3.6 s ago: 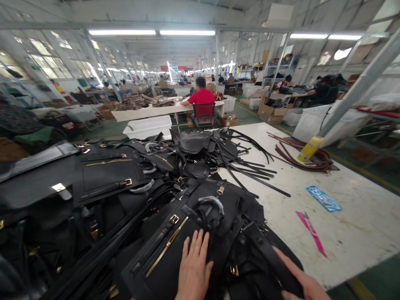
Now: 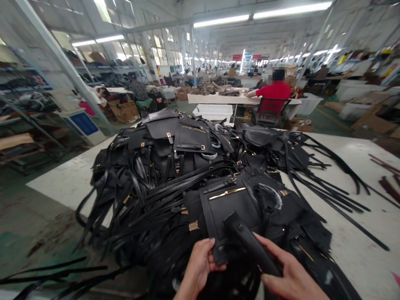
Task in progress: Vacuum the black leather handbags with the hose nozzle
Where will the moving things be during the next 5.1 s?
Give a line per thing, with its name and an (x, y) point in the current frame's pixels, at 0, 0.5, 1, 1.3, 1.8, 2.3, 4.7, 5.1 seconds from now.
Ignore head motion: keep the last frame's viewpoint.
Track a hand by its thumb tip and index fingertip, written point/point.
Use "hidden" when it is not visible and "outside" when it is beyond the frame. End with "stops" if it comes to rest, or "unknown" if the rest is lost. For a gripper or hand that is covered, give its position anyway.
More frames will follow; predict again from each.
black vacuum hose nozzle: (251, 245) (240, 232) (230, 221) (210, 205) (259, 187) (295, 178) (286, 192) (308, 206)
black leather handbag with flap and gold zipper: (236, 208) (235, 210) (237, 208) (240, 201) (230, 205) (242, 196) hidden (257, 204)
left hand: (216, 238)/(218, 244) (217, 238)/(222, 244) (210, 227)/(209, 224) (215, 220)/(208, 214) (213, 196)/(204, 185) (241, 213)/(246, 202) unknown

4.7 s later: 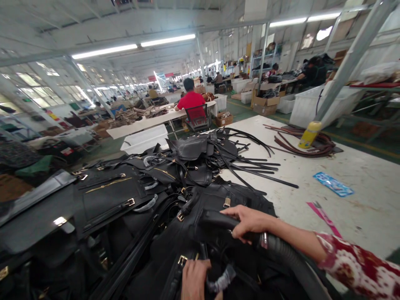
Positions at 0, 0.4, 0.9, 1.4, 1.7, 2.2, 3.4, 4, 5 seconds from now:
black vacuum hose nozzle: (222, 222) (243, 222) (229, 240) (227, 238) (212, 248) (196, 237) (257, 262) (261, 221) (212, 247)
black leather handbag with flap and gold zipper: hidden (210, 248) (203, 251) (203, 255) (205, 262) (206, 260) (206, 254) (208, 252) (201, 277)
right hand: (236, 240)/(218, 221) (261, 241)/(236, 218) (252, 253)/(227, 238) (246, 255)/(222, 236) (229, 265)/(208, 248) (205, 256)/(193, 235) (284, 294)/(250, 260) (290, 245)/(255, 219) (231, 254)/(208, 243)

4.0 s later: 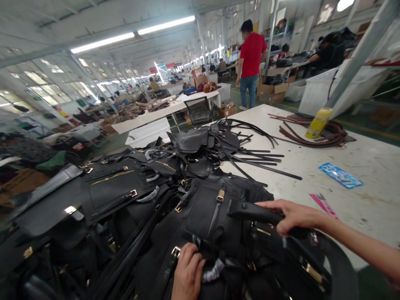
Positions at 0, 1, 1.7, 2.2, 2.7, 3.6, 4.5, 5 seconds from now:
black vacuum hose nozzle: (255, 213) (206, 238) (209, 229) (225, 241) (214, 248) (209, 241) (202, 198) (287, 186)
black leather handbag with flap and gold zipper: (203, 242) (197, 264) (196, 261) (197, 257) (195, 262) (197, 274) (192, 253) (193, 215)
left hand: (202, 261)/(205, 260) (196, 278)/(200, 281) (197, 275)/(200, 279) (190, 268)/(193, 263) (192, 270)/(195, 264) (193, 288)/(196, 288) (176, 253)/(176, 246) (175, 218)/(178, 207)
right hand: (282, 237)/(250, 211) (223, 245)/(202, 234) (223, 240)/(206, 228) (245, 253)/(222, 242) (237, 259)/(216, 248) (230, 245)/(215, 242) (210, 214)/(201, 193) (290, 205)/(290, 182)

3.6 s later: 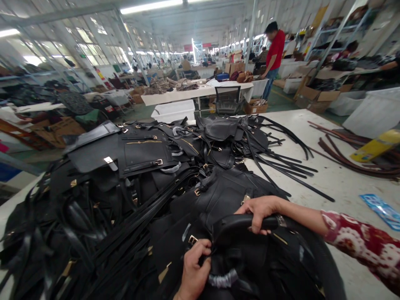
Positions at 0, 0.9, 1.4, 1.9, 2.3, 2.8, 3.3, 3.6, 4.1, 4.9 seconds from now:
black vacuum hose nozzle: (234, 224) (234, 183) (340, 199) (354, 255) (299, 248) (281, 196) (283, 210) (278, 216) (341, 211) (325, 280)
black leather handbag with flap and gold zipper: (212, 248) (213, 229) (241, 195) (237, 239) (245, 239) (241, 233) (245, 232) (245, 237) (263, 233) (230, 219)
left hand: (207, 258)/(211, 259) (199, 224)/(198, 218) (222, 192)/(226, 183) (230, 273)/(235, 277) (241, 238)/(243, 214) (246, 217)/(244, 203) (255, 203)/(256, 203) (255, 204)/(256, 201) (255, 196)/(251, 200) (189, 196)/(180, 187)
right hand: (259, 236)/(238, 227) (242, 200)/(232, 178) (343, 220)/(342, 196) (377, 294)/(349, 243) (320, 286)/(296, 234) (282, 211)/(278, 186) (288, 227)/(275, 199) (286, 231)/(272, 202) (345, 225)/(342, 207) outside/(315, 261)

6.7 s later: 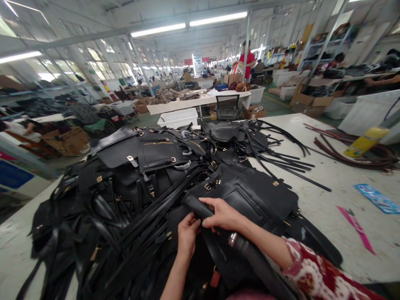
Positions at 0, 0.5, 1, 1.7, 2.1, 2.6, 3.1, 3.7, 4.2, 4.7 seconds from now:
black vacuum hose nozzle: (200, 208) (236, 216) (251, 266) (256, 273) (254, 237) (300, 216) (277, 171) (282, 181) (293, 185) (281, 194)
black leather handbag with flap and gold zipper: (245, 208) (234, 214) (238, 214) (238, 215) (233, 210) (251, 199) (260, 202) (262, 205) (265, 206) (266, 212)
left hand: (202, 217)/(198, 209) (220, 260)/(221, 271) (225, 258)/(230, 255) (222, 252)/(226, 257) (209, 241)/(207, 237) (247, 170)/(245, 171) (254, 177)/(254, 176) (256, 181)/(255, 178) (256, 182)/(254, 183) (251, 182)/(253, 183)
right hand: (205, 227)/(197, 200) (246, 238)/(235, 206) outside/(247, 263) outside/(249, 264) (281, 281)/(250, 229) (323, 246)/(294, 210) (287, 185)/(275, 170) (293, 197)/(277, 179) (303, 199)/(289, 180) (296, 214)/(278, 187)

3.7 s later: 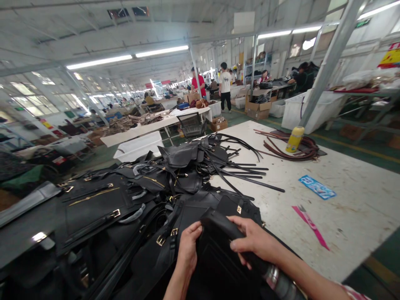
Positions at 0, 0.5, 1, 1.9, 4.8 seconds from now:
black vacuum hose nozzle: (224, 227) (236, 226) (224, 247) (240, 235) (201, 206)
black leather handbag with flap and gold zipper: (219, 254) (222, 255) (223, 266) (228, 248) (192, 157)
black leather handbag with gold zipper and buckle: (191, 212) (191, 212) (191, 212) (191, 212) (200, 248)
left hand: (204, 228)/(206, 221) (205, 228)/(206, 227) (199, 231)/(202, 231) (213, 235)/(217, 234) (216, 282)/(213, 264)
right hand: (234, 251)/(220, 224) (245, 248)/(234, 218) (239, 278)/(222, 235) (259, 267)/(235, 227) (200, 216)/(198, 201)

